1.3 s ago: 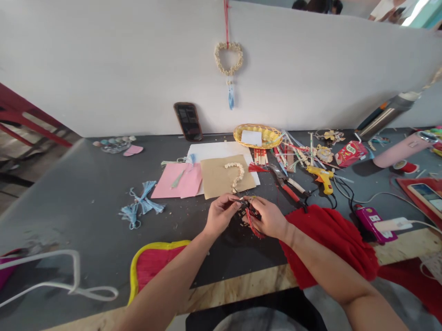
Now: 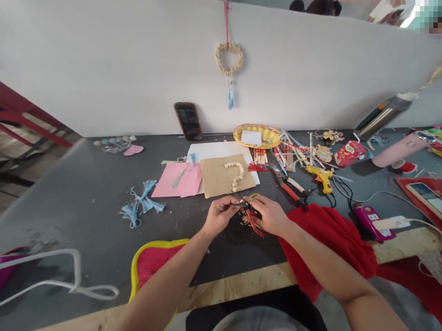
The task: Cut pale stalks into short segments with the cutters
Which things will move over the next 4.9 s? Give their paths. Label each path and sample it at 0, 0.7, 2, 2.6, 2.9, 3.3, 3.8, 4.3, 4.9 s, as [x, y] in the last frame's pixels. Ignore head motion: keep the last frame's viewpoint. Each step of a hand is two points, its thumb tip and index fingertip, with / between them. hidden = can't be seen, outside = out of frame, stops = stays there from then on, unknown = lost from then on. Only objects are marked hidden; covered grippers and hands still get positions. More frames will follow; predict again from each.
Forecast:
scissors with red and yellow handles: [251, 211] [253, 211] [275, 194] stops
short pale stalk piece: [240, 202] [239, 200] [233, 195] [234, 196] hidden hidden hidden hidden hidden
left hand: [241, 205]/[241, 208] [242, 201]/[241, 205] [234, 195]/[235, 199] [235, 197]/[236, 199] [242, 206]/[247, 208] [232, 199]/[240, 200] [236, 202]/[244, 202] [240, 206]/[246, 207] [242, 202]/[244, 205]
right hand: [247, 216]/[242, 199] [244, 215]/[244, 201] [254, 134]/[251, 134] [247, 134]/[248, 135] [247, 132]/[248, 134] [249, 203]/[248, 206] [261, 201]/[254, 202] [263, 200]/[256, 201] [274, 196]/[272, 188]

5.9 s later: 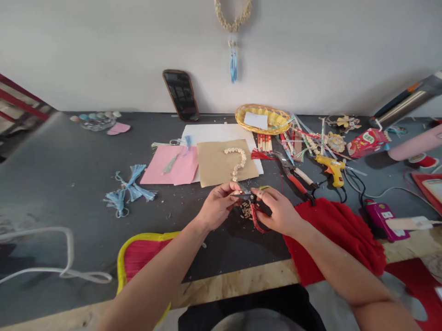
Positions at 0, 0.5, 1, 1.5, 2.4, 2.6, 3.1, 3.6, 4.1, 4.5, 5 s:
scissors with red and yellow handles: [256, 203] [256, 203] [257, 202] [274, 185] stops
red-handled pruning cutters: [290, 172] [290, 172] [290, 172] [290, 172] [287, 171] [290, 169] [305, 165] [257, 191] [254, 195] stops
short pale stalk piece: [239, 192] [239, 194] [239, 194] [241, 193] [241, 190] [241, 191] [238, 189] [232, 184] [227, 184] stops
left hand: [243, 196]/[239, 194] [244, 197]/[240, 196] [243, 194]/[241, 195] [241, 192]/[239, 191] [240, 190]/[239, 188] [240, 192]/[238, 188] [239, 190]/[237, 187] [233, 187]/[231, 186] stops
right hand: [258, 210]/[249, 190] [258, 210]/[248, 189] [259, 204]/[249, 189] [274, 190]/[270, 175] [292, 176]/[293, 179] [294, 171]/[294, 175] [301, 181]/[296, 169] [271, 203]/[261, 200] [268, 205]/[257, 203] [267, 205]/[258, 204] [266, 205]/[254, 187]

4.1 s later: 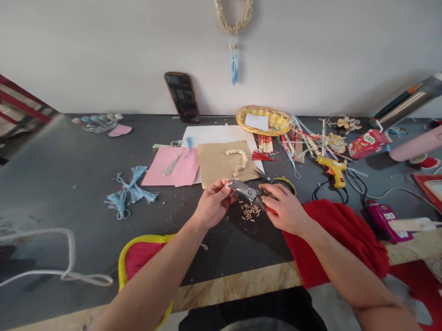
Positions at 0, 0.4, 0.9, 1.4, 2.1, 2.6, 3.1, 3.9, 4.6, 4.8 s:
red-handled pruning cutters: [256, 196] [254, 196] [255, 197] [253, 199] [260, 193] [267, 182] [244, 165] stops
short pale stalk piece: [229, 185] [228, 184] [227, 184] [227, 184] [232, 187] [231, 184] [239, 195] stops
left hand: [233, 186]/[230, 188] [233, 186]/[229, 189] [233, 187]/[230, 188] [232, 185]/[229, 188] [233, 187]/[232, 189] [233, 186]/[231, 187] [240, 198]/[239, 197] stops
right hand: [269, 207]/[259, 204] [268, 206]/[259, 205] [268, 206]/[256, 188] [266, 209]/[252, 189] [270, 203]/[259, 185] [271, 189]/[269, 176] [252, 171]/[249, 162] [248, 172]/[245, 163] [250, 171]/[250, 163] [250, 170]/[250, 163]

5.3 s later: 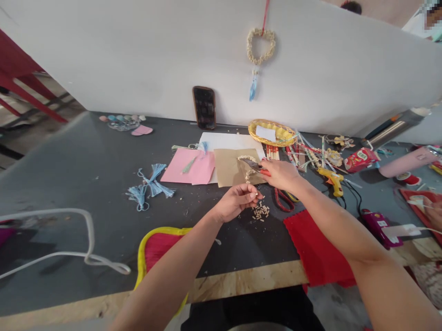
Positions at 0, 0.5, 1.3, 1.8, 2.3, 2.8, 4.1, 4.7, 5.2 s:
red-handled pruning cutters: [258, 168] [258, 169] [264, 172] [274, 185] [272, 186] [269, 187] [258, 167] stops
right hand: [262, 175]/[262, 169] [262, 174]/[262, 168] [266, 182]/[263, 169] [276, 196]/[277, 184] [273, 198]/[277, 194] [272, 200]/[276, 197] [261, 174]/[263, 171] stops

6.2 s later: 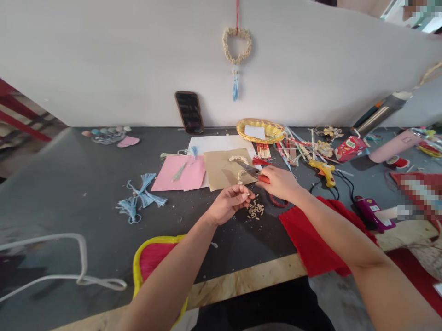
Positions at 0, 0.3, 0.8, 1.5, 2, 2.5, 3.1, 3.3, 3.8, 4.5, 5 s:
red-handled pruning cutters: [257, 175] [246, 164] [265, 172] [273, 179] [273, 182] [272, 184] [271, 184] [270, 185] [260, 170] [257, 172] [254, 172]
right hand: [258, 183]/[263, 180] [246, 170]/[249, 167] [260, 179]/[267, 180] [268, 187]/[270, 186] [268, 189]/[270, 186] [268, 191]/[270, 190] [267, 191]/[271, 192] [267, 192]/[270, 192] [258, 177]/[265, 175] [256, 179]/[264, 177] [254, 178]/[260, 176]

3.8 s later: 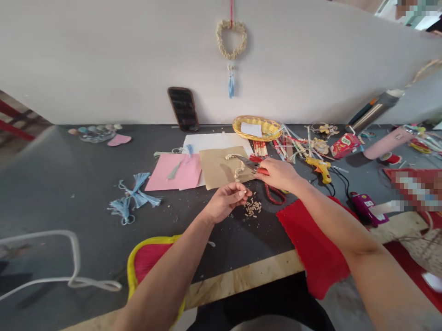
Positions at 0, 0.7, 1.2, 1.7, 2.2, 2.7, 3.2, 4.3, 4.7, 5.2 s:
red-handled pruning cutters: [256, 168] [253, 170] [251, 170] [249, 168] [249, 167] [249, 168] [251, 163] [255, 191] stops
short pale stalk piece: [245, 192] [245, 193] [245, 193] [245, 192] [245, 193] [245, 193] [243, 191] [230, 181] stops
left hand: [246, 193]/[244, 192] [246, 193]/[244, 193] [246, 193]/[244, 193] [246, 194]/[245, 193] [246, 194]/[245, 194] [247, 193]/[245, 193] [245, 192]/[244, 192] [236, 183]/[232, 186] stops
right hand: [255, 175]/[261, 173] [253, 177]/[260, 175] [250, 176]/[257, 174] [249, 174]/[256, 173] [249, 175]/[256, 173] [248, 175]/[256, 173] [252, 172]/[258, 170] [268, 199]/[260, 197] [267, 200]/[259, 199] [263, 203]/[257, 201]

